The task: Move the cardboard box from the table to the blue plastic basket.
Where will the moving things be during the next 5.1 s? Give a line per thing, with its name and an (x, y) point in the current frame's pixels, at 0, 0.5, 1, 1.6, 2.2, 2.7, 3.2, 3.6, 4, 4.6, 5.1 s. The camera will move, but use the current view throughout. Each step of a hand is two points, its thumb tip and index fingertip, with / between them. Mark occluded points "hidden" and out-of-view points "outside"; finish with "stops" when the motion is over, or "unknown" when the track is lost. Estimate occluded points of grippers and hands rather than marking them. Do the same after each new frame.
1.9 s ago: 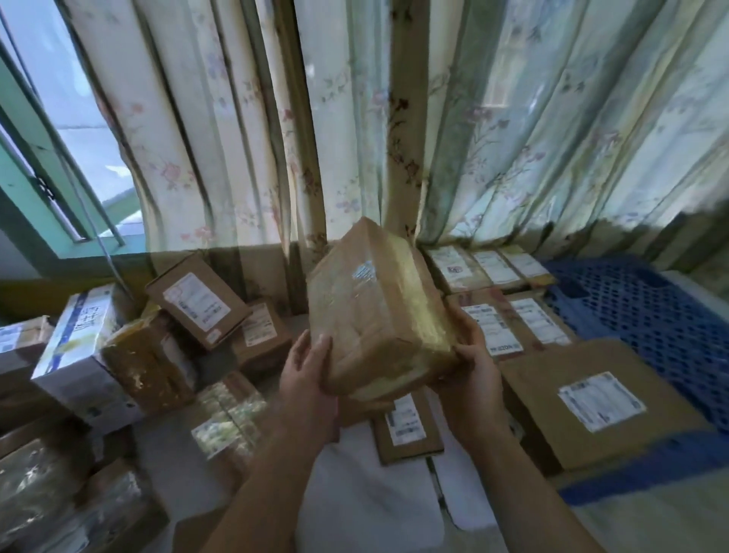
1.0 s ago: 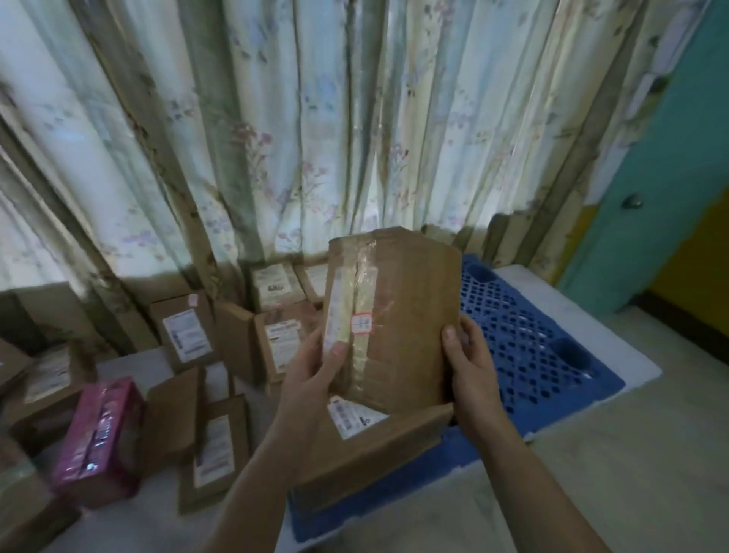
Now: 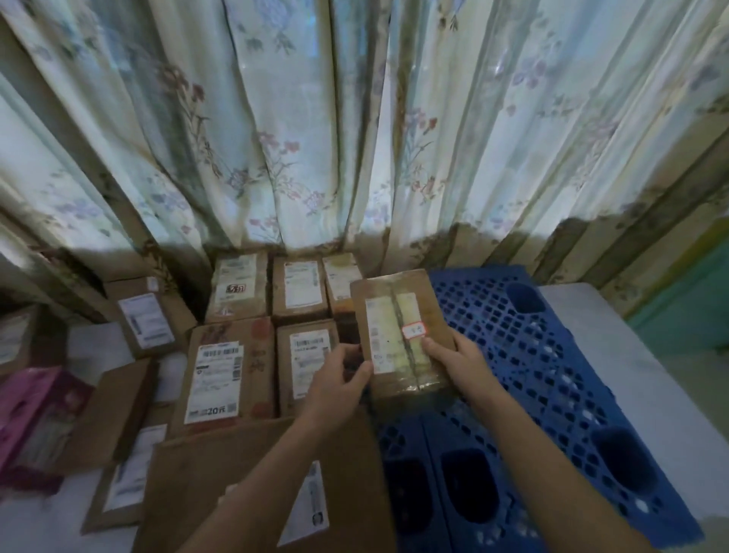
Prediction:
brown box with yellow tape and small red-edged sticker: (401, 336) (389, 344) (382, 347) (389, 350) stops
left hand: (369, 359)/(370, 351) (367, 360)/(358, 352) (345, 381)/(352, 388) (266, 367)/(262, 354) (198, 406)/(190, 381) (60, 404)/(49, 377) outside outside outside outside outside
right hand: (421, 339)/(421, 332) (405, 348)/(404, 342) (398, 347)/(400, 341) (389, 334)/(412, 304) (258, 382)/(287, 338) (167, 374)/(188, 326) outside outside outside outside outside

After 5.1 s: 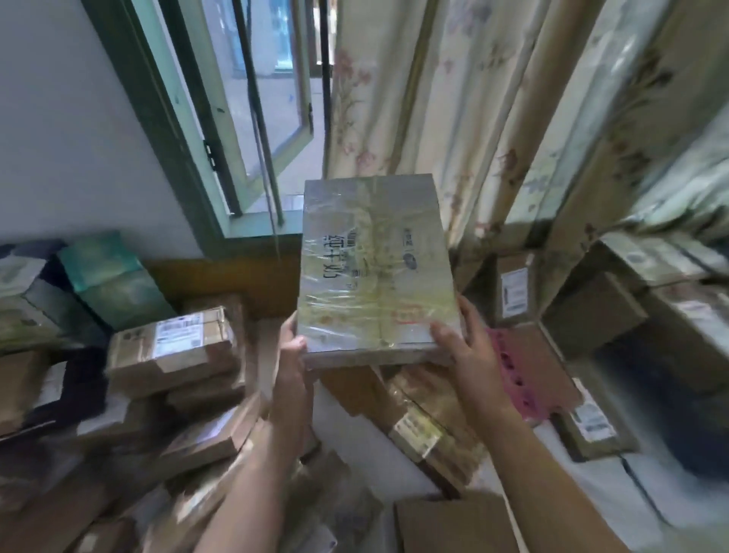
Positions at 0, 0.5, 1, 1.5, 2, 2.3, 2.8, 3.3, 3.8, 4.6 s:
white milk carton box: (376, 268) (700, 306) outside outside outside outside outside outside outside outside
left hand: (313, 338)/(314, 313) (658, 397)/(624, 329) outside outside outside outside outside outside outside outside
right hand: (433, 323)/(447, 295) outside outside outside outside outside outside outside outside outside

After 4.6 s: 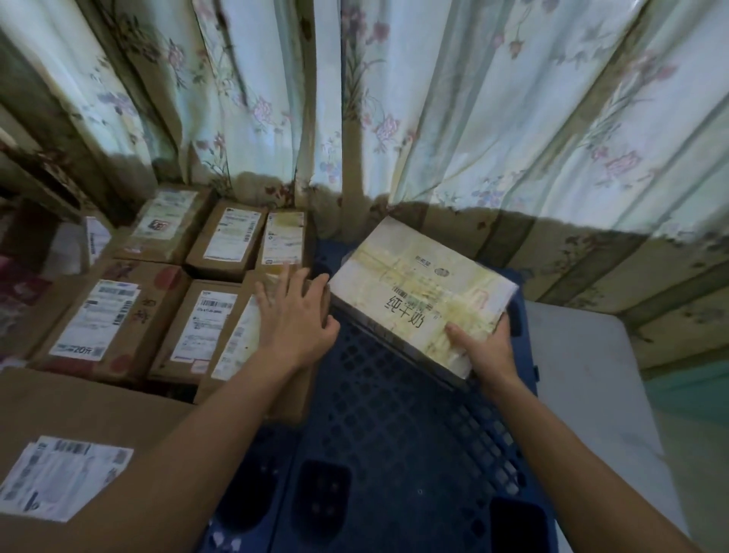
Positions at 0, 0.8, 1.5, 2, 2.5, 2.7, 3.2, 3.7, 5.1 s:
white milk carton box: (421, 299) (412, 279) (406, 272) (380, 274) (376, 272) (377, 269) (380, 257) stops
left hand: (334, 314)/(325, 270) (334, 314)/(321, 276) (342, 250)/(337, 247) (294, 236)/(291, 225) (287, 277)/(267, 255) (290, 330)/(271, 273) (259, 445)/(276, 348) (128, 461)/(136, 401) outside
right hand: (448, 330)/(485, 304) (453, 298)/(468, 268) (450, 293)/(463, 251) (428, 278)/(448, 262) (427, 278)/(448, 271) (425, 290)/(456, 267) (314, 360)/(323, 329) (238, 447)/(244, 414) outside

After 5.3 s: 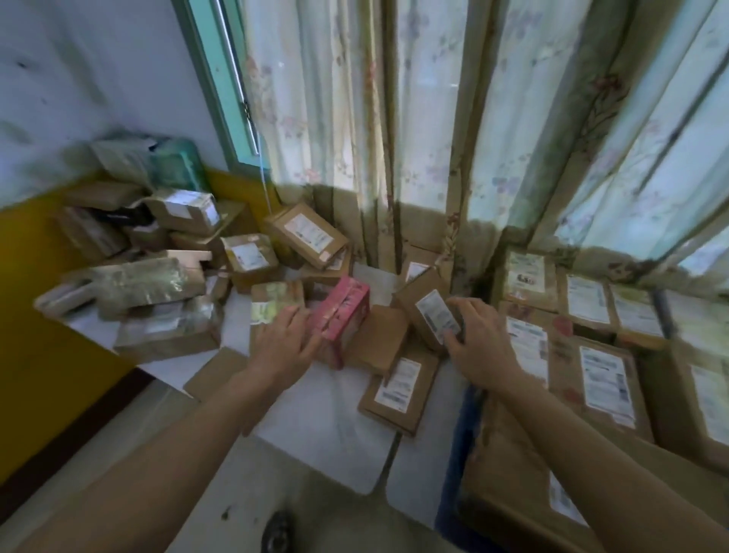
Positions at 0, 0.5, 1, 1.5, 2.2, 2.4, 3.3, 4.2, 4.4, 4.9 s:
taped brown box with yellowish label and red print: (275, 314) (275, 314) (271, 301) (311, 250) outside outside outside outside stops
left hand: (323, 330)/(310, 313) (189, 280)/(190, 278) (253, 310)/(250, 301) (280, 277)/(277, 246) outside/(709, 433) outside outside (637, 428)/(589, 379) (457, 421)/(415, 381) (268, 374)/(250, 337)
right hand: (444, 329)/(449, 300) (275, 288)/(289, 268) (270, 315)/(282, 301) (326, 280)/(345, 254) outside outside outside outside (609, 436)/(624, 378) (367, 375)/(384, 330)

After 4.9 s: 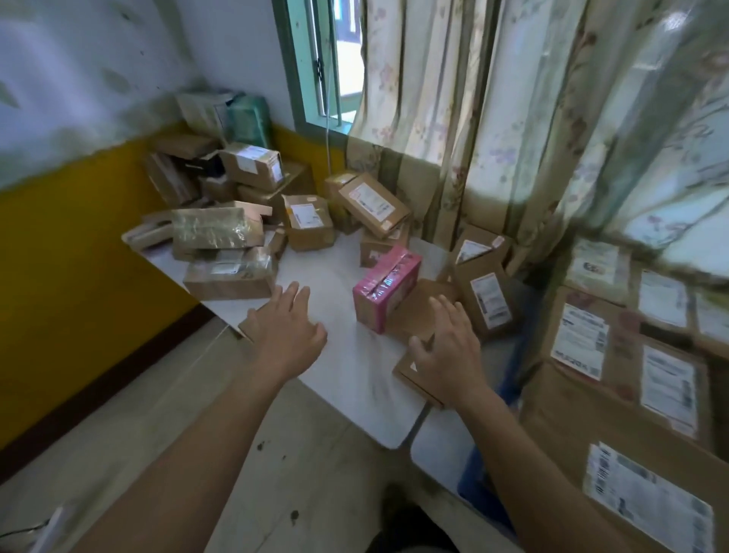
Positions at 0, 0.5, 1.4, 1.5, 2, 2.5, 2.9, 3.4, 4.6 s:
pink box: (386, 287) (391, 282) (426, 238) (453, 252) outside outside outside outside hidden
left hand: (317, 320)/(304, 284) (383, 293)/(360, 273) (380, 229)/(399, 229) (402, 243)/(420, 238) (677, 462)/(643, 376) outside outside outside (275, 310)/(260, 275)
right hand: (411, 335)/(433, 295) (402, 304)/(426, 284) (407, 236)/(443, 249) (434, 255)/(465, 266) outside outside outside outside (391, 338)/(416, 298)

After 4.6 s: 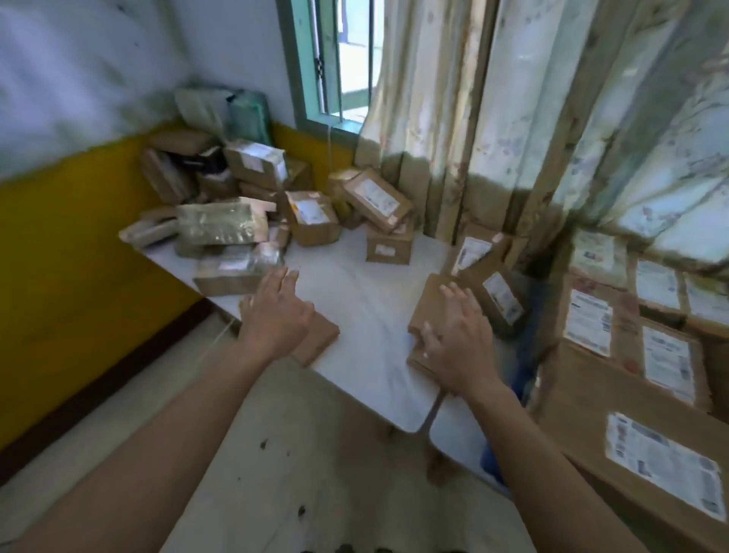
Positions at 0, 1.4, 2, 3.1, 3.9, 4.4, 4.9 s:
brown box wrapped in shiny clear tape: (222, 223) (230, 196) (339, 198) outside outside outside outside
left hand: (309, 298)/(292, 265) (204, 183)/(205, 186) (299, 181)/(309, 166) outside outside outside outside
right hand: (424, 322)/(445, 285) (252, 178)/(260, 185) (354, 213)/(375, 217) outside outside outside outside

